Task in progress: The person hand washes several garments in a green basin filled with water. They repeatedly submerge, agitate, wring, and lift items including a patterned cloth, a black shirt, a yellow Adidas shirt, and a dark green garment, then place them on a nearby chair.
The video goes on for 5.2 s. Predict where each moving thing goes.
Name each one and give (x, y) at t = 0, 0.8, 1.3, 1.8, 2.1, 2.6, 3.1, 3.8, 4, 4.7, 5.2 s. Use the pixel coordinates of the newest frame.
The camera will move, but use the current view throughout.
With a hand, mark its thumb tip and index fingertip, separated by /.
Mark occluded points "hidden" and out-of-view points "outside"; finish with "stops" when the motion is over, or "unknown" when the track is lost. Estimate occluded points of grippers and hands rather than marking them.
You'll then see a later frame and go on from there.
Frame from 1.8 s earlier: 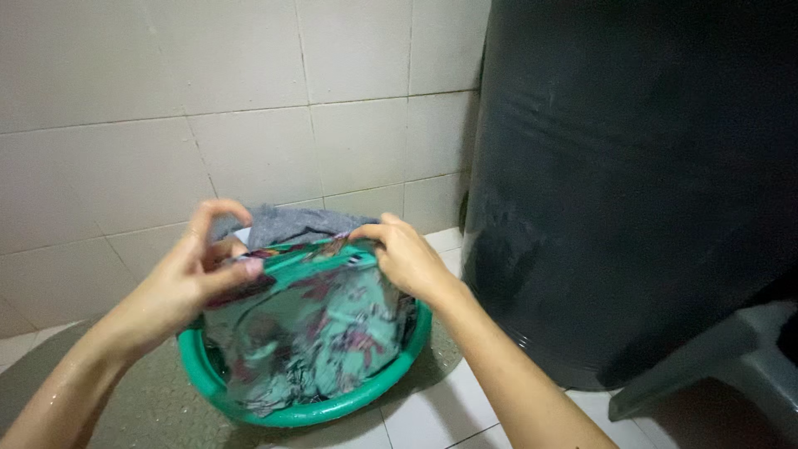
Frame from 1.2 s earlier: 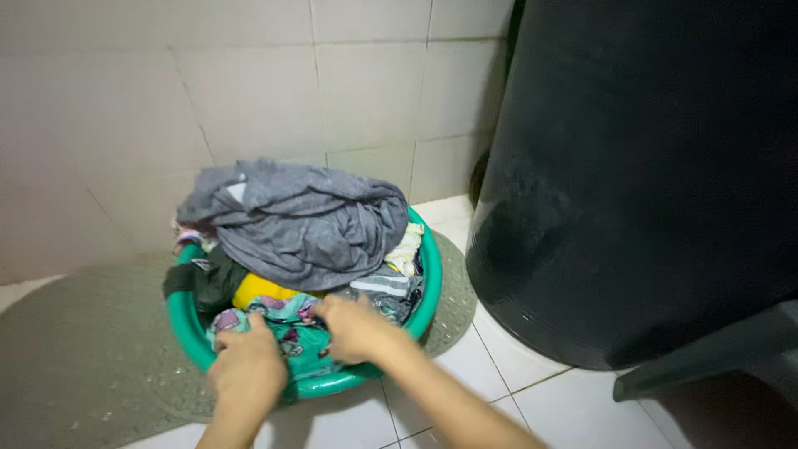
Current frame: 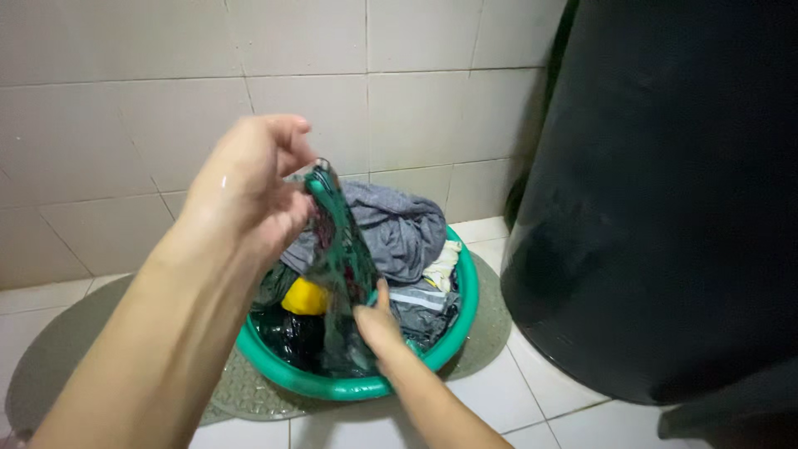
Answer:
teal floral patterned cloth: (345, 268) (314, 316) (314, 311) (367, 337) (344, 339) (355, 333) (343, 203) (368, 326) (368, 329) (340, 190) (389, 262)
left hand: (294, 152)/(297, 138) (321, 283)/(343, 288) (255, 244)/(255, 234) (359, 352)/(359, 342) (368, 356)/(366, 357) (372, 374)/(357, 357) (357, 97)/(338, 58) (359, 364)/(360, 357) (372, 369)/(375, 364) (283, 30)/(284, 14) (262, 339)/(265, 343)
right hand: (363, 305)/(386, 277) (317, 279)/(326, 281) (384, 341)/(374, 330) (405, 355)/(384, 298) (382, 351)/(375, 314) (391, 365)/(377, 318) (408, 109)/(392, 93) (378, 355)/(377, 351) (377, 369)/(380, 358) (353, 272)/(353, 256) (418, 240)/(436, 212)

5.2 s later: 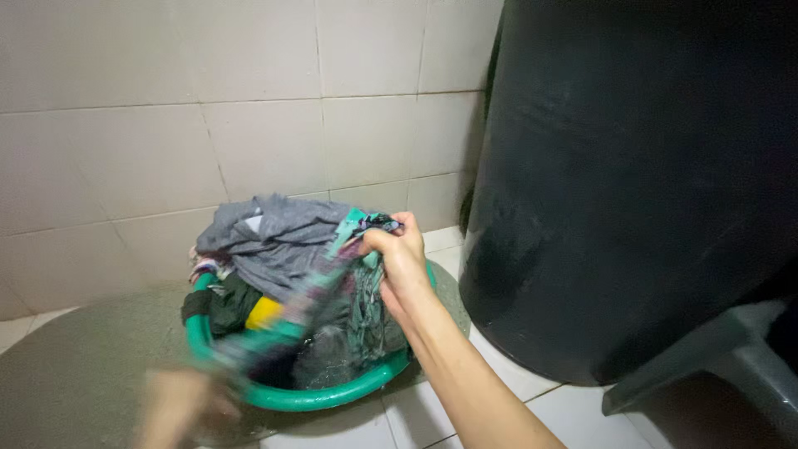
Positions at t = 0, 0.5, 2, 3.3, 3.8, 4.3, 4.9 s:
teal floral patterned cloth: (343, 268) (311, 274) (367, 295) outside outside outside outside
left hand: (218, 357)/(222, 361) (347, 297)/(305, 271) (320, 341)/(343, 308) outside outside outside (545, 329)/(524, 325)
right hand: (366, 244)/(382, 217) (320, 268)/(309, 230) (386, 219)/(379, 213) outside outside outside (681, 348)/(665, 332)

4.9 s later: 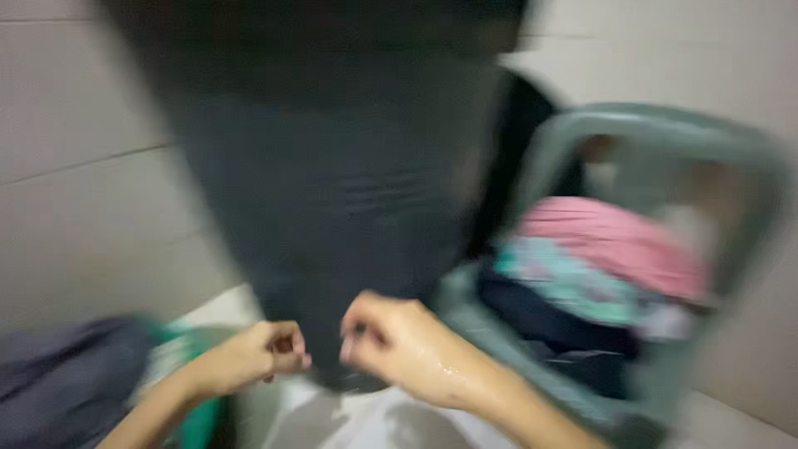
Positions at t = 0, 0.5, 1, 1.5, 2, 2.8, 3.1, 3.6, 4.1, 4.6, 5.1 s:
grey garment with white stripes: hidden (176, 433) outside outside (131, 447) stops
left hand: (307, 361)/(297, 363) outside outside outside outside outside outside outside outside outside outside
right hand: (353, 350)/(353, 335) outside/(211, 446) outside/(149, 444) outside outside outside/(143, 448) (98, 396)/(101, 378) outside/(48, 357) (62, 346)/(86, 351) outside outside

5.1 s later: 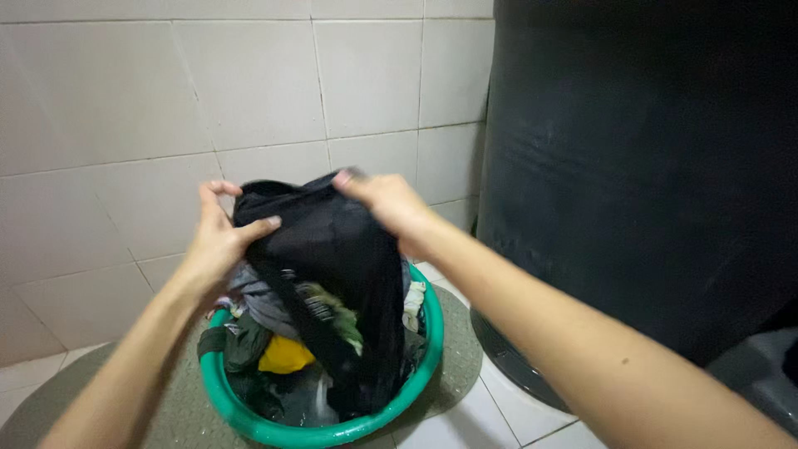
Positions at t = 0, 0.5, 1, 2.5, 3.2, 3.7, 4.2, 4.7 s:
black printed shirt: (334, 281) (350, 276) (351, 287) (342, 439) (298, 309) (260, 351) (318, 389) (337, 441)
left hand: (282, 222)/(244, 191) (307, 337)/(328, 351) (318, 272)/(305, 244) (330, 404)/(321, 405) (219, 249)/(207, 246) (283, 376)/(292, 370) (266, 370)/(280, 353) (335, 435)/(328, 429)
right hand: (334, 179)/(331, 205) (371, 90)/(372, 107) (355, 215)/(350, 218) (343, 440)/(338, 434) (367, 316)/(342, 320) (243, 391)/(255, 350) (375, 359)/(381, 325) (359, 437)/(351, 413)

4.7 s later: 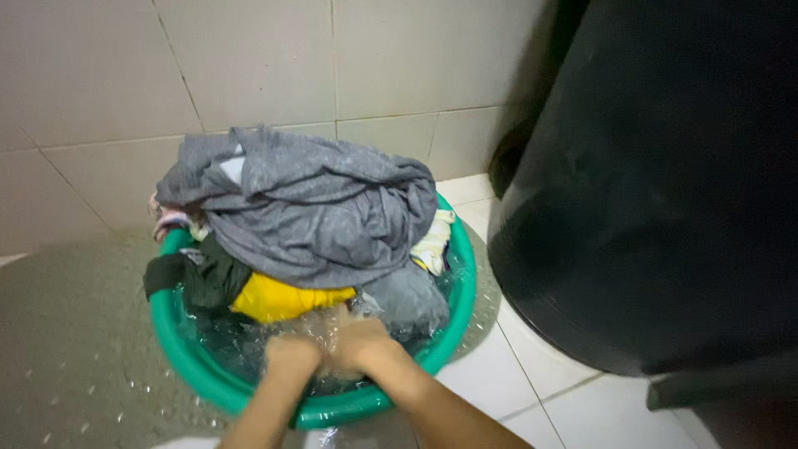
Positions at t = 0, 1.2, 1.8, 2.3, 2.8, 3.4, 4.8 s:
black printed shirt: (318, 368) (173, 244) (271, 270) (293, 314) (285, 347) (287, 294) (301, 260)
left hand: (316, 359)/(308, 351) outside/(12, 13) outside (234, 306)/(246, 275) (312, 378)/(317, 364) (270, 163)/(307, 106) (315, 200)/(317, 218)
right hand: (344, 370)/(336, 342) (326, 306)/(327, 286) (465, 179)/(453, 162) (348, 314)/(350, 245) (346, 376)/(347, 351) (328, 135)/(312, 135) (268, 310)/(295, 237)

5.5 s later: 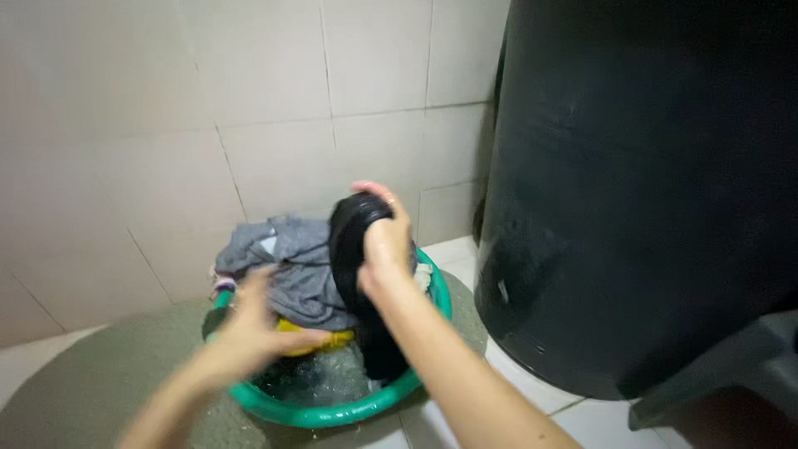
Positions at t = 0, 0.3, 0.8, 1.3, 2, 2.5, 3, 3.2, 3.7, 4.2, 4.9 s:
black printed shirt: (359, 268) (340, 282) (311, 316) (354, 314) (384, 307) (429, 348) outside outside outside outside hidden
left hand: (311, 336)/(265, 275) (360, 322)/(336, 291) (260, 286)/(256, 275) (336, 321)/(339, 302) (349, 275)/(356, 284) (439, 326)/(432, 330) outside outside outside outside (371, 384)/(354, 345)
right hand: (371, 208)/(366, 186) (366, 236)/(361, 227) (358, 329)/(332, 319) (405, 287)/(377, 279) (402, 267)/(401, 268) (427, 310)/(416, 319) outside outside outside outside (437, 360)/(419, 334)

